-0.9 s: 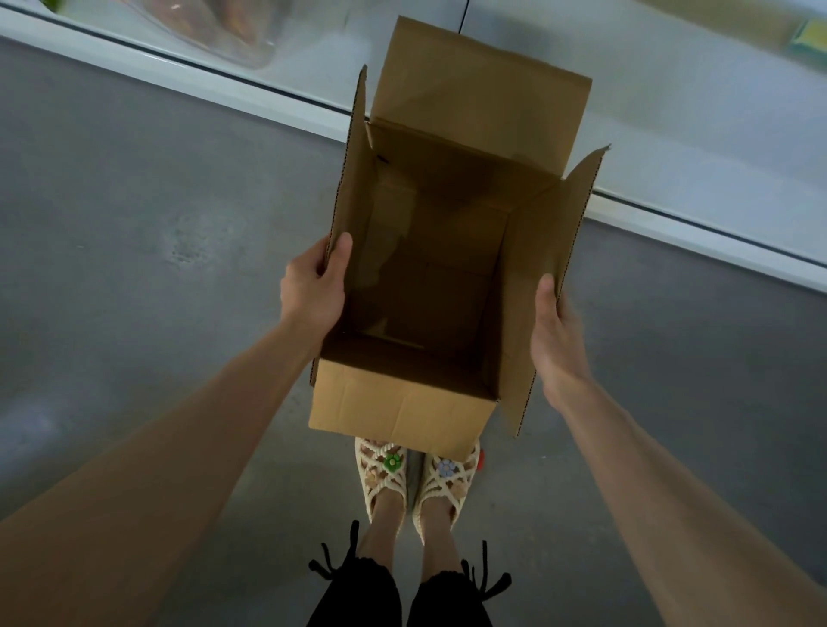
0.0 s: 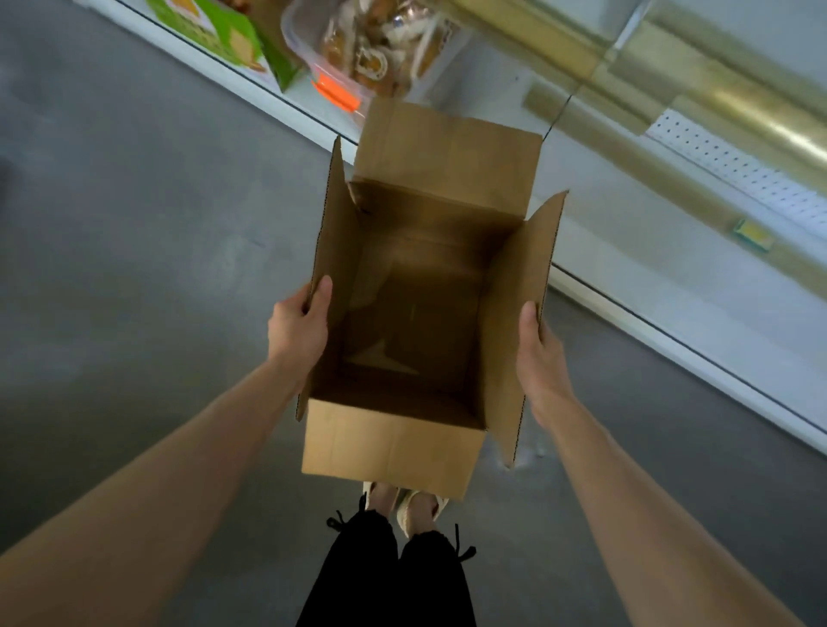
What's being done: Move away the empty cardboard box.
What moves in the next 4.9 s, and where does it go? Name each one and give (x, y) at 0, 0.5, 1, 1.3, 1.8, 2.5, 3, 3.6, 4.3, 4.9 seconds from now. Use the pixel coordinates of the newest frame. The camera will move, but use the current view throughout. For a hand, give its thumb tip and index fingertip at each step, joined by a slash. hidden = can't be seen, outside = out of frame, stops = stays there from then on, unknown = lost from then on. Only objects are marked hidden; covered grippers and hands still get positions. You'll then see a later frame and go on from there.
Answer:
open empty brown cardboard box: (416, 308) (185, 234) hidden hidden hidden hidden outside outside outside outside
left hand: (329, 275)/(336, 295) outside/(40, 265) unknown
right hand: (529, 299)/(522, 301) (363, 112)/(394, 145) unknown

